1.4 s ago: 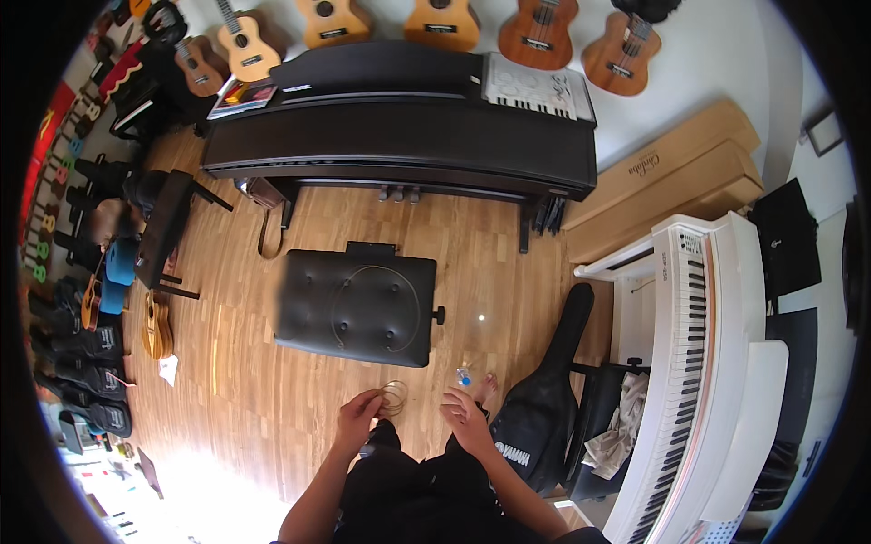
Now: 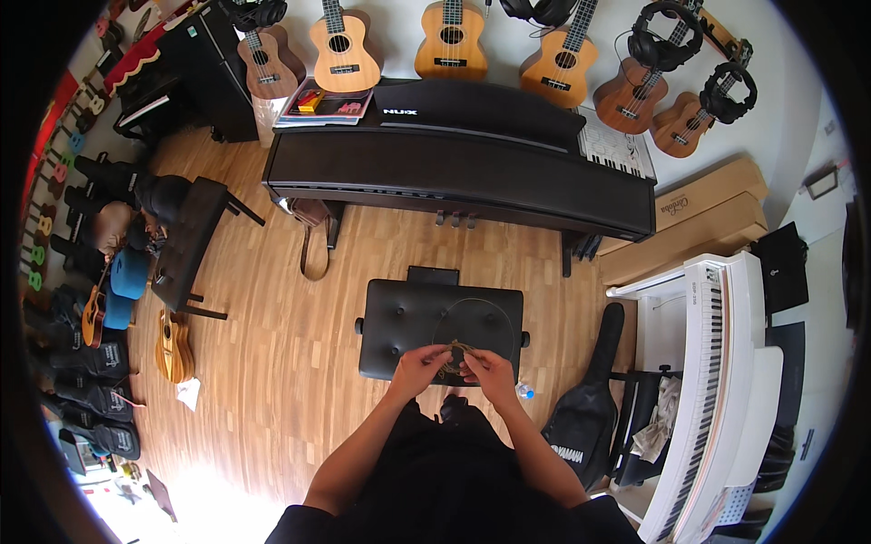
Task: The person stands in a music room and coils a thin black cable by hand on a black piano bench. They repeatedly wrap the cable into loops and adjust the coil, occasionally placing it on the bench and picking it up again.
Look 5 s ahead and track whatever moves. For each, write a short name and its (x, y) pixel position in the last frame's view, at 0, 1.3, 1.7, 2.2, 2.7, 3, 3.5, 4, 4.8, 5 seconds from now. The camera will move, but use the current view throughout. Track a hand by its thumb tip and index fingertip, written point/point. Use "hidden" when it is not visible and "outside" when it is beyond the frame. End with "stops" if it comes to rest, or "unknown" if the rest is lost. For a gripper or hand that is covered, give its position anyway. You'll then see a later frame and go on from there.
small coil of guitar strings: (456, 358) (445, 341) (448, 337) (451, 333) (459, 334) (453, 329) (445, 317) (436, 312) (421, 329) (427, 345)
thin bronze guitar string: hidden hidden hidden hidden hidden hidden hidden hidden (481, 346) (462, 352)
left hand: (446, 356)/(445, 348) (436, 333)/(439, 325) (438, 325)/(442, 317) (442, 325)/(443, 315) (447, 323)/(450, 314) (442, 320)/(444, 309) (427, 306)/(434, 298) (423, 304)/(425, 291) (407, 326)/(410, 316) (416, 341)/(424, 336)
right hand: (469, 358)/(465, 353) (455, 344)/(450, 340) (456, 338)/(451, 335) (461, 336)/(454, 328) (473, 329)/(467, 320) (467, 326)/(464, 317) (462, 324)/(473, 302) (457, 330)/(456, 316) (486, 339)/(484, 338) (472, 347)/(471, 345)

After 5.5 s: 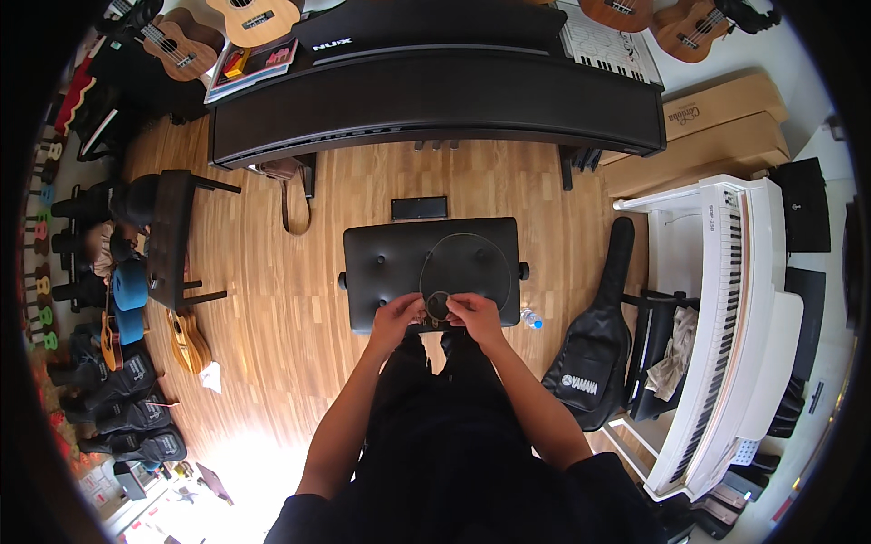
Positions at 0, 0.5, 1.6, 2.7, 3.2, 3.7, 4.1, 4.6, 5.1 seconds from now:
small coil of guitar strings: (423, 313) (386, 285) (372, 287) stops
thin bronze guitar string: (438, 305) (489, 328) (461, 351) (406, 317) (386, 327) (412, 326) (442, 333) (452, 319) (442, 315)
left hand: (418, 302)/(420, 296) (382, 284)/(378, 281) (377, 294)/(374, 294) (386, 310)/(399, 307) (363, 316)/(383, 309) (390, 331)/(400, 299) (418, 327)/(424, 292) (419, 309)/(439, 284) (413, 307)/(433, 297)
right hand: (449, 302)/(449, 299) (496, 322)/(496, 322) (461, 334)/(462, 334) (418, 315)/(420, 309) (406, 334)/(404, 324) (441, 333)/(437, 324) (466, 344)/(463, 318) (500, 311)/(484, 302) (484, 308)/(479, 282)

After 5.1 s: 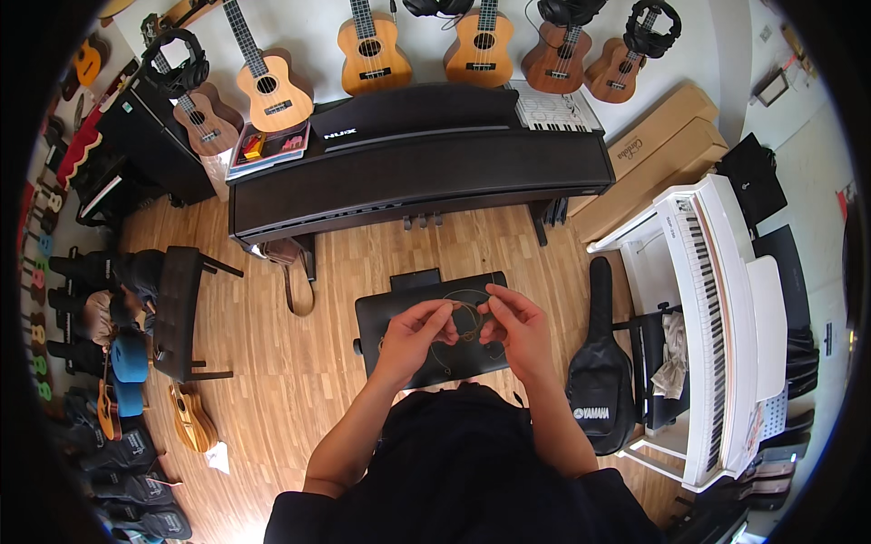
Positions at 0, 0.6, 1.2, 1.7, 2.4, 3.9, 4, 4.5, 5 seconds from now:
thin bronze guitar string: (465, 316) (459, 302) (469, 304) (467, 299) (464, 298) (484, 299) (479, 291) (457, 302) (463, 305)
left hand: (444, 310)/(456, 305) (423, 295)/(437, 291) (439, 303)/(446, 302) (442, 305)/(452, 297) (442, 315)/(456, 311) (363, 347)/(364, 346) (349, 350)/(349, 346) (370, 359)/(380, 356) (417, 364)/(417, 361)
right hand: (495, 303)/(488, 289) (468, 333)/(463, 316) (471, 329)/(465, 317) (474, 325)/(470, 323) (502, 308)/(480, 309) (576, 329)/(564, 331) (578, 329)/(568, 330) (557, 348)/(549, 350) (524, 356)/(524, 357)

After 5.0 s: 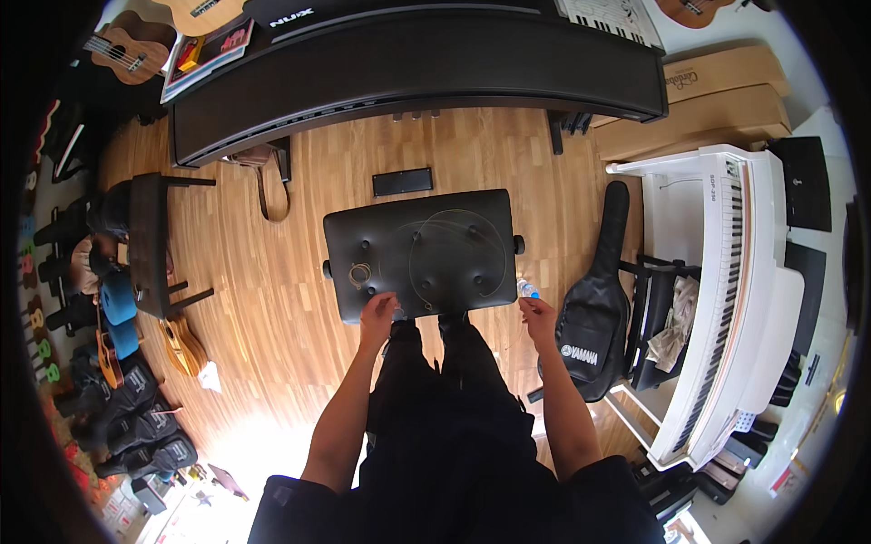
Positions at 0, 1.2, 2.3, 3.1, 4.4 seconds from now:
small coil of guitar strings: (359, 273) (366, 272) (355, 309) (365, 248) (324, 289)
thin bronze guitar string: (456, 224) (446, 215) (439, 217) (439, 217) hidden
thin bronze guitar string: hidden hidden hidden (452, 374) (415, 309)
left hand: (393, 299)/(394, 294) (357, 279)/(348, 284) (336, 310)/(360, 300) (356, 246)/(356, 245) (389, 323)/(403, 298)
right hand: (521, 301)/(521, 300) (502, 295)/(518, 291) (379, 327)/(377, 314) (462, 371)/(465, 365) (456, 295)/(425, 304)

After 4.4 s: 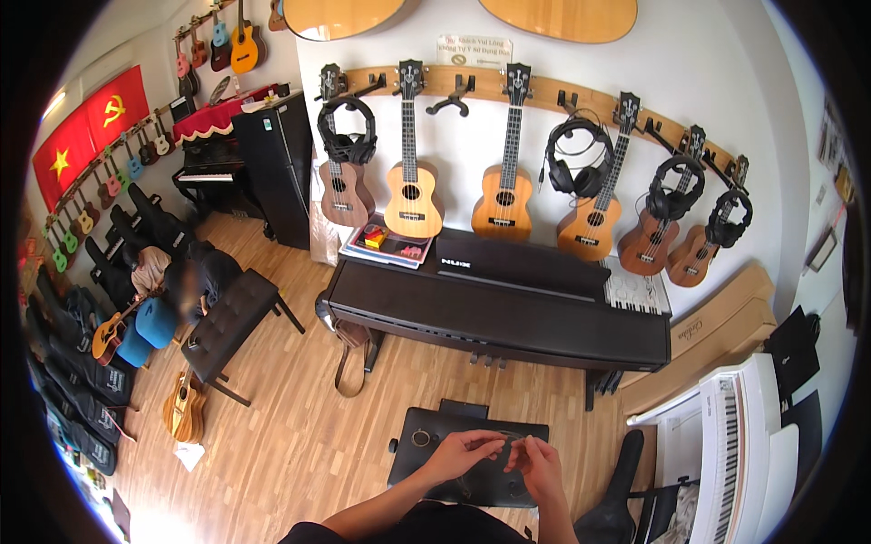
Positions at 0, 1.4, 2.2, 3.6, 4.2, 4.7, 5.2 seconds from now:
thin bronze guitar string: (509, 443) (508, 449) (506, 448) (540, 424) (535, 426) (534, 425) (527, 424)
left hand: (497, 444)/(503, 438) (495, 441)/(500, 440) (487, 437)/(492, 436) (521, 424)/(526, 410) (518, 429)/(524, 423) (518, 430)/(523, 409) (515, 421)/(524, 415)
right hand: (533, 439)/(513, 445) (512, 458)/(509, 453) (537, 441)/(528, 432) (568, 404)/(558, 404) (556, 406)/(548, 406) (549, 411)/(541, 408) (542, 420)/(531, 417)

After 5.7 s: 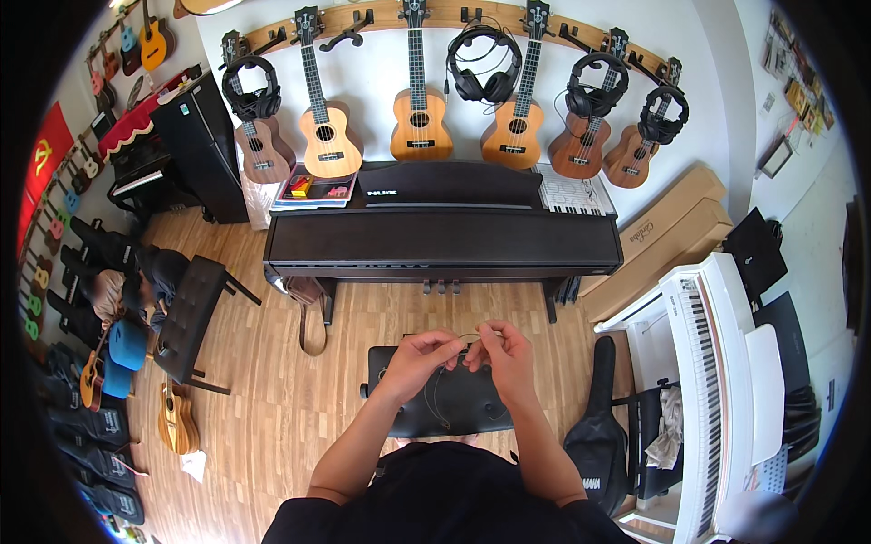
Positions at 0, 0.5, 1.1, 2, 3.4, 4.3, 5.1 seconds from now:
thin bronze guitar string: (470, 341) (470, 346) (467, 342) (477, 341) (463, 340) (481, 337) (512, 346)
left hand: (455, 344)/(461, 344) (458, 348)/(461, 342) (456, 343)/(462, 333) (459, 341)/(463, 335) (450, 338)/(453, 333) (461, 335)/(463, 333) (501, 358)/(504, 357)
right hand: (484, 328)/(478, 329) (473, 348)/(466, 334) (477, 342)/(474, 336) (492, 336)/(488, 330) (471, 353)/(474, 329) (503, 361)/(498, 348) (531, 354)/(518, 355)

